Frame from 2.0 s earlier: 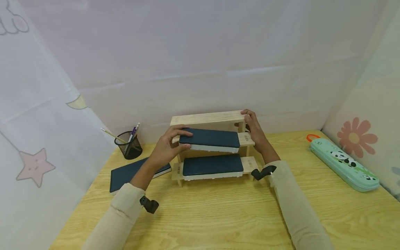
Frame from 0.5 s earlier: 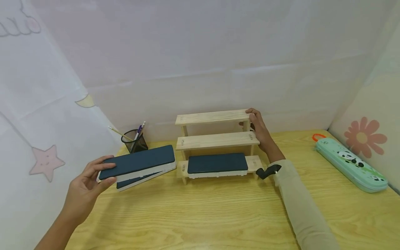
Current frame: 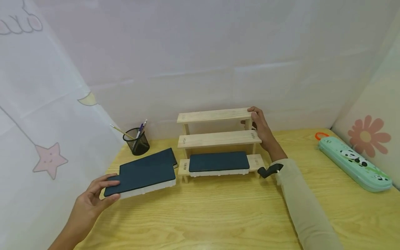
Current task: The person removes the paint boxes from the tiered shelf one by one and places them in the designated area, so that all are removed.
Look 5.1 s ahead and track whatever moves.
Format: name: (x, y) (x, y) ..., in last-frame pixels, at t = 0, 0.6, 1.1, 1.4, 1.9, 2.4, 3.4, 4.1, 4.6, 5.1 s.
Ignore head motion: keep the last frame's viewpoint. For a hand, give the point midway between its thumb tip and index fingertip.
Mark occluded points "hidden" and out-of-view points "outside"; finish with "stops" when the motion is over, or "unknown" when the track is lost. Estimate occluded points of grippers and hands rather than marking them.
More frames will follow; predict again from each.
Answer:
white paint box with dark blue lid: (141, 181) (148, 182) stops
white paint box with dark blue lid: (219, 163) (219, 163) (219, 163) (219, 163) (219, 163) (219, 163) (219, 163) (219, 162) (212, 161) (187, 165)
left hand: (113, 187) (124, 190) (126, 196) (124, 191) (139, 169) (172, 165) (194, 168) (194, 165) (184, 166) (160, 172)

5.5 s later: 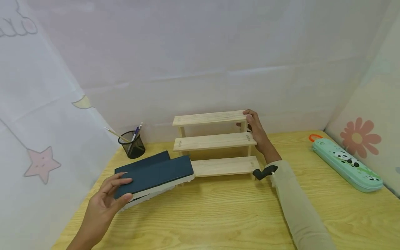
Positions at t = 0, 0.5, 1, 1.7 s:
white paint box with dark blue lid: (155, 178) (145, 196) (144, 205) (147, 207)
left hand: (126, 187) (111, 206) (112, 212) (116, 218)

